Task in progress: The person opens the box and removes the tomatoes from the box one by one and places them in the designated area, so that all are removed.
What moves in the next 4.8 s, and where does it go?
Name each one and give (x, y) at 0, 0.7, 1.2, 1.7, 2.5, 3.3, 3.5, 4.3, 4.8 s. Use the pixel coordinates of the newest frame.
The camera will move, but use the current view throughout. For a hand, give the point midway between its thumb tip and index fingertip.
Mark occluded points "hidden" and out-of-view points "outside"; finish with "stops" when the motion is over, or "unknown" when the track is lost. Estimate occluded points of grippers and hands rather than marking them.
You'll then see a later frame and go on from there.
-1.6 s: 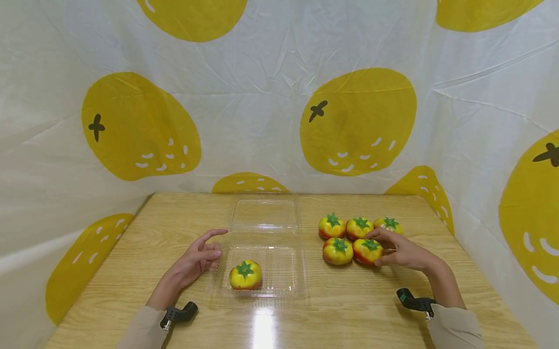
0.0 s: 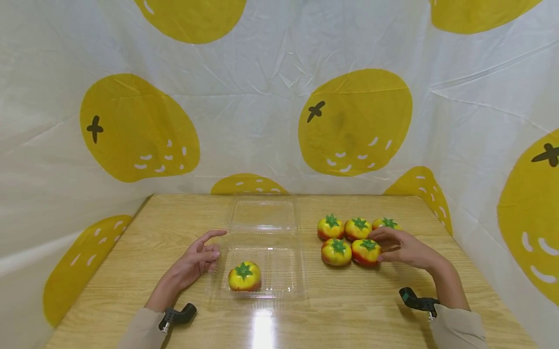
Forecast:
right hand: (379, 248) (380, 239) (369, 231) (356, 230) (325, 232) (290, 234) (282, 236) (256, 250) (249, 267)

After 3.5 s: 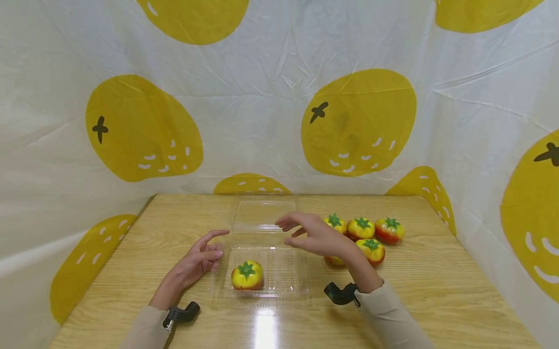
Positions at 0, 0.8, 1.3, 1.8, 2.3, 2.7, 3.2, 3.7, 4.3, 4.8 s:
yellow-red tomato: (247, 276) (247, 276) (247, 276) (247, 276) (246, 276) (245, 274) (246, 266) (255, 257) (267, 253) (277, 250)
right hand: (285, 235) (259, 249) (252, 266) (250, 273) (247, 277) (248, 277) (249, 268) (257, 261) (269, 254) (278, 251)

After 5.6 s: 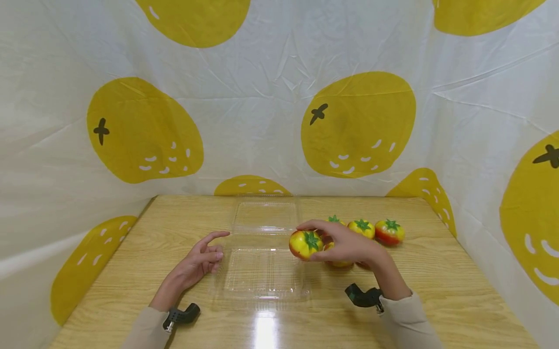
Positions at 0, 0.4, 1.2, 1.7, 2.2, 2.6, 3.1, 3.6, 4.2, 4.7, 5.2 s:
yellow-red tomato: (306, 244) (318, 243) (341, 240) (354, 238) (367, 237) (380, 235) (388, 235) (398, 238) (401, 242) (403, 245) (403, 249)
right hand: (308, 245) (322, 242) (345, 241) (358, 238) (371, 235) (384, 233) (393, 233) (404, 235) (409, 240) (410, 243) (411, 247)

